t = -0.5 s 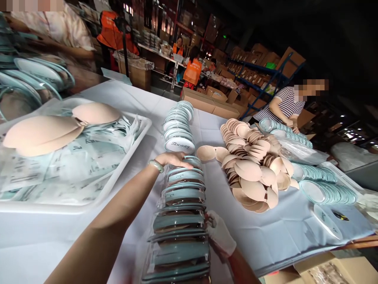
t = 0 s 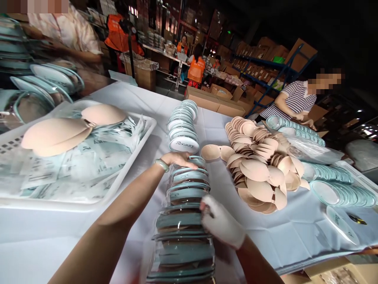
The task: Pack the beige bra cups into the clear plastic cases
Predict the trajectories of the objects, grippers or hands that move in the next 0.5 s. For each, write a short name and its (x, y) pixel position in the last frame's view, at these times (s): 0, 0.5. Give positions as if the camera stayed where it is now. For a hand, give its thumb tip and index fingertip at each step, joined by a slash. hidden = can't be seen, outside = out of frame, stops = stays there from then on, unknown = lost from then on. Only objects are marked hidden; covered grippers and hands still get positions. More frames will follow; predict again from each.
left hand: (198, 169)/(196, 163) (199, 167)/(193, 150)
right hand: (199, 217)/(195, 211) (220, 230)/(215, 236)

